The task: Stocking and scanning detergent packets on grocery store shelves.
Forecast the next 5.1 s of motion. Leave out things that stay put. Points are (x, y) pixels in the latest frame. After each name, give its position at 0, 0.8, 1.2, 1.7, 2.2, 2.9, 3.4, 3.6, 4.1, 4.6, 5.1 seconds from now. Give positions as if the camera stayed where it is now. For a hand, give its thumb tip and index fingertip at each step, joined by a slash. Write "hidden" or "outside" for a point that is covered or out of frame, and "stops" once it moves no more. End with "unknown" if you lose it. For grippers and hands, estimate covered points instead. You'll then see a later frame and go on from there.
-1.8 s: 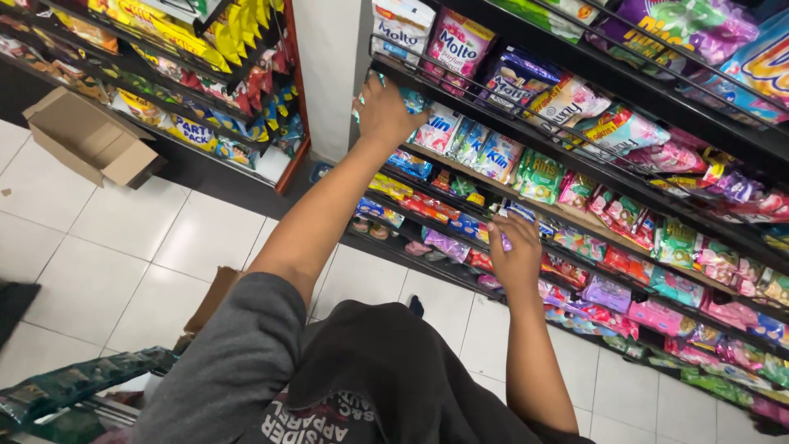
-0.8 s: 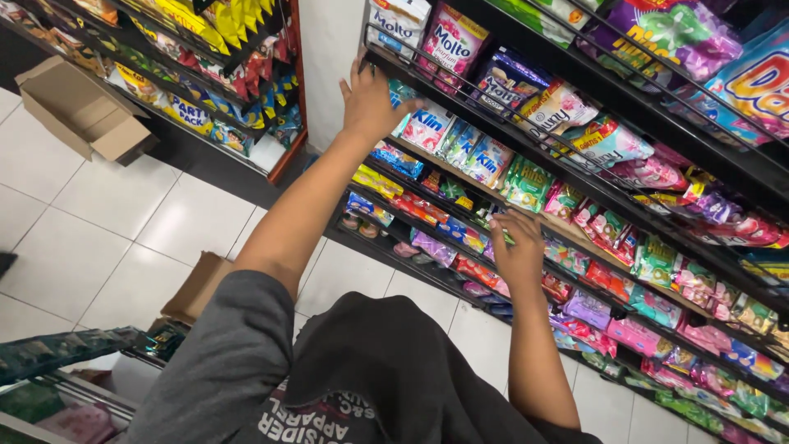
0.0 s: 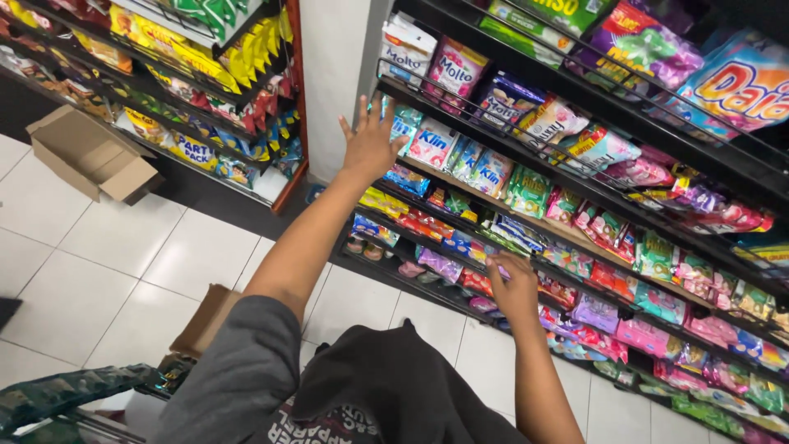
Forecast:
left hand: (407, 138)/(390, 100) (407, 142)/(387, 96) (414, 140)/(393, 97) (452, 169)/(448, 131) (443, 195)/(444, 156) (464, 294)/(468, 290) (467, 324)/(465, 322) (501, 346)/(498, 342) (565, 375)/(548, 362) (664, 418)/(651, 404) outside
right hand: (489, 261)/(490, 260) (492, 258)/(494, 257) (501, 255)/(501, 252) (497, 243)/(499, 243) (497, 252)/(496, 251) (502, 290)/(504, 286) (533, 386)/(534, 375) (577, 420)/(575, 408) outside outside outside

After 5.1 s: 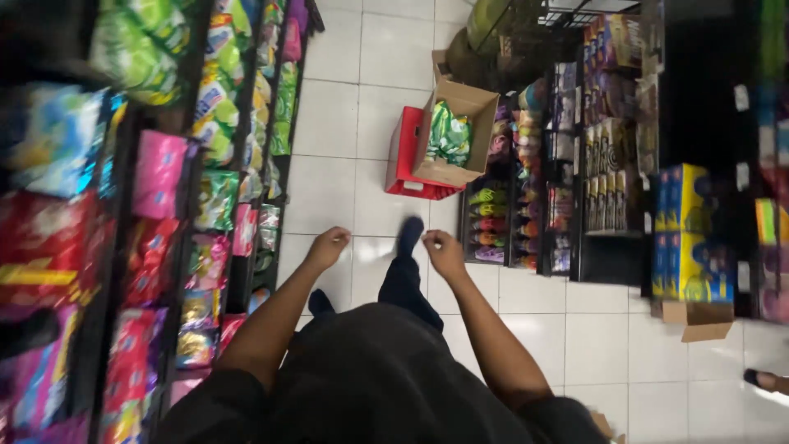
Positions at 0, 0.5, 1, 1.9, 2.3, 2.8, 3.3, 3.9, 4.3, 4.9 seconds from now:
green Sunlight dish soap pouch: hidden hidden hidden hidden hidden hidden hidden (457, 90) (396, 64) (251, 79)
left hand: (351, 239)/(350, 237) (388, 193)/(384, 195) (387, 217)/(381, 221) (395, 200)/(390, 205) (400, 203)/(395, 207) (386, 191)/(381, 196) (390, 212)/(384, 217) (386, 158)/(381, 157) (406, 71)/(395, 58) (176, 56)/(196, 48)
right hand: (425, 237)/(424, 237) (461, 148)/(461, 146) (455, 137)/(456, 137) (458, 136)/(457, 138) (452, 146)/(457, 145) (446, 145)/(446, 144) (432, 134)/(433, 135) (466, 93)/(463, 87) (431, 60)/(419, 56) (311, 138)/(297, 97)

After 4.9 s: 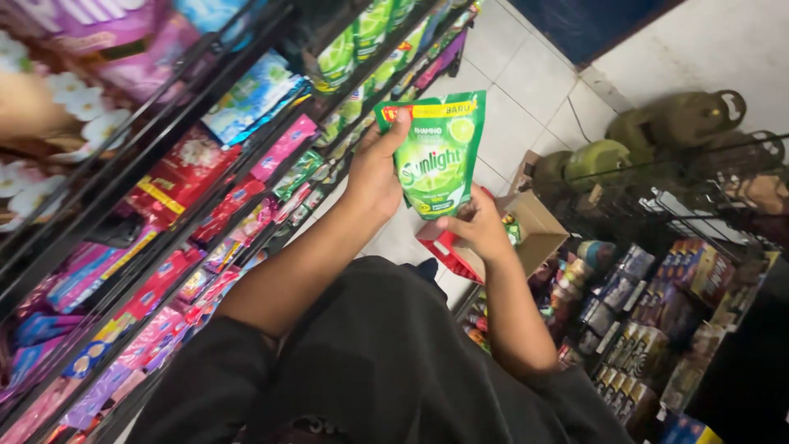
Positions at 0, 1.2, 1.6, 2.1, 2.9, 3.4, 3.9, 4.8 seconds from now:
green Sunlight dish soap pouch: (434, 154) (464, 203) (471, 164) (474, 186) (363, 289) (229, 404) outside (172, 418)
black handheld barcode scanner: hidden (111, 225) (111, 225) (111, 225) (111, 225) (111, 225) (81, 221) (292, 347)
left hand: (402, 116)/(417, 114) (463, 179)/(478, 181) (481, 194)/(446, 161) (472, 208)/(461, 210) (357, 306)/(350, 299) (195, 404)/(235, 368) outside (148, 432)/(168, 392)
right hand: (440, 221)/(449, 179) (501, 186)/(493, 182) (489, 147)/(482, 142) (481, 150)/(475, 147) (346, 264)/(340, 262) (220, 439)/outside (96, 243)/(69, 198) (304, 363)/(289, 348)

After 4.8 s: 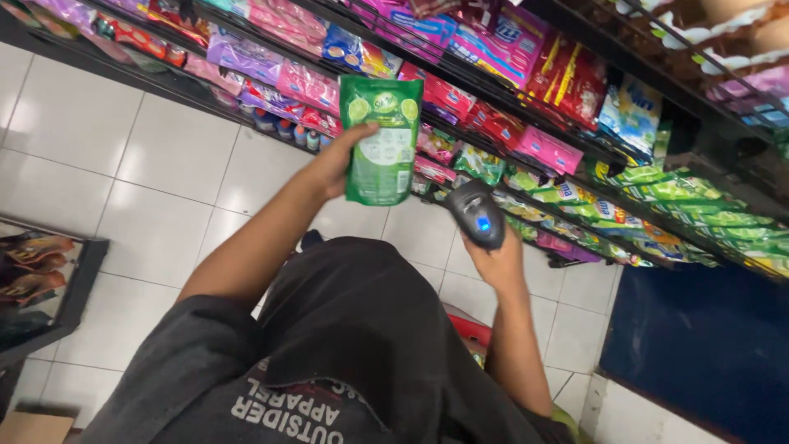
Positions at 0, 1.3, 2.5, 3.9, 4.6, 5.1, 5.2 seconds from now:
green Sunlight dish soap pouch: (380, 139) (373, 151) (359, 170) outside outside outside outside
black handheld barcode scanner: (477, 216) (526, 69) hidden (692, 102) hidden hidden hidden
left hand: (373, 124)/(397, 129) (343, 132)/(388, 128) (329, 174)/(322, 155) outside outside outside outside
right hand: (470, 231)/(473, 214) (511, 101)/(539, 93) (363, 182)/(359, 162) outside outside outside outside

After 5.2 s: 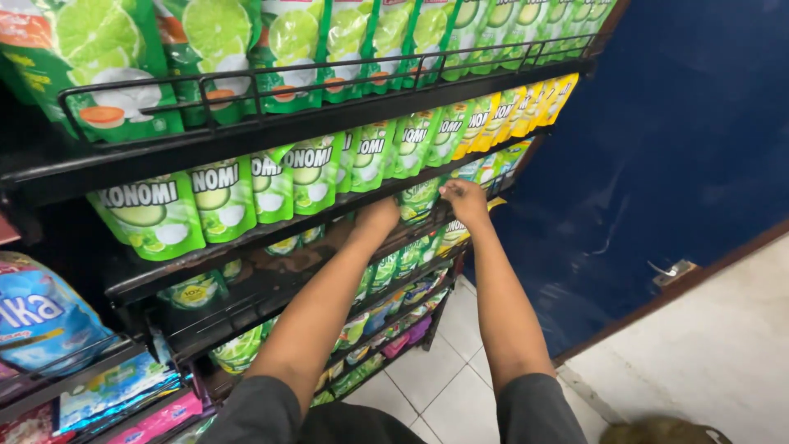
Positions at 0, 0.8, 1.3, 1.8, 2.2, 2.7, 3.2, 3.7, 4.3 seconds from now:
green Sunlight dish soap pouch: (420, 197) (438, 189) (440, 183) (442, 181) (441, 182) (435, 189) stops
teal and white soap pouch: (487, 169) (487, 169) (487, 169) (487, 169) (487, 169) (466, 179) (467, 176) (469, 172) (472, 172)
left hand: (396, 199)/(391, 191) (412, 191)/(407, 183) (416, 191)/(412, 185) (419, 193)/(415, 183) (410, 171)/(405, 164) (409, 178)/(406, 172) (409, 185)/(407, 176) (409, 187)/(408, 181) (406, 189)/(405, 188)
right hand: (440, 190)/(444, 190) (453, 194)/(458, 191) (453, 188)/(458, 185) (455, 189)/(457, 190) (456, 186)/(460, 186) (477, 174)/(488, 154) (479, 166)/(487, 159) (474, 170)/(488, 159) (483, 173)/(491, 167)

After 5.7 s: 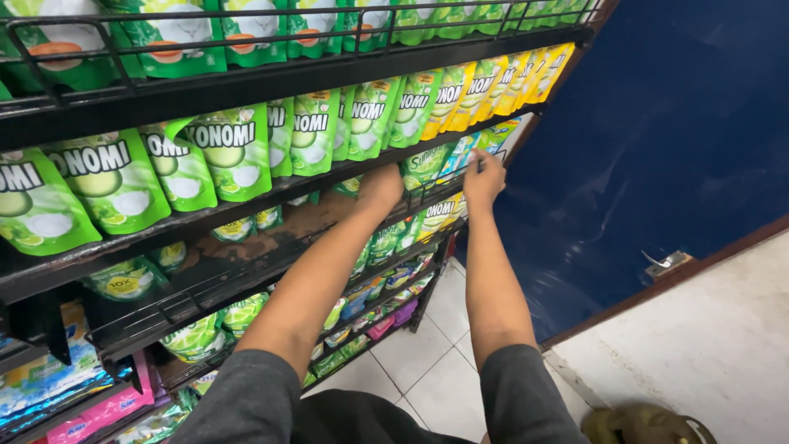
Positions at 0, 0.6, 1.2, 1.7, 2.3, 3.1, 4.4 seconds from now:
left hand: (393, 170)/(393, 167) (391, 172)/(391, 166) (392, 172)/(391, 168) (390, 169)/(391, 163) (395, 179)/(395, 174) (466, 203)/(470, 181) (417, 199)/(400, 176)
right hand: (471, 160)/(476, 150) (488, 146)/(490, 142) (461, 157)/(466, 153) (462, 160)/(470, 153) (462, 167)/(477, 152) (495, 168)/(499, 160) (442, 169)/(446, 166)

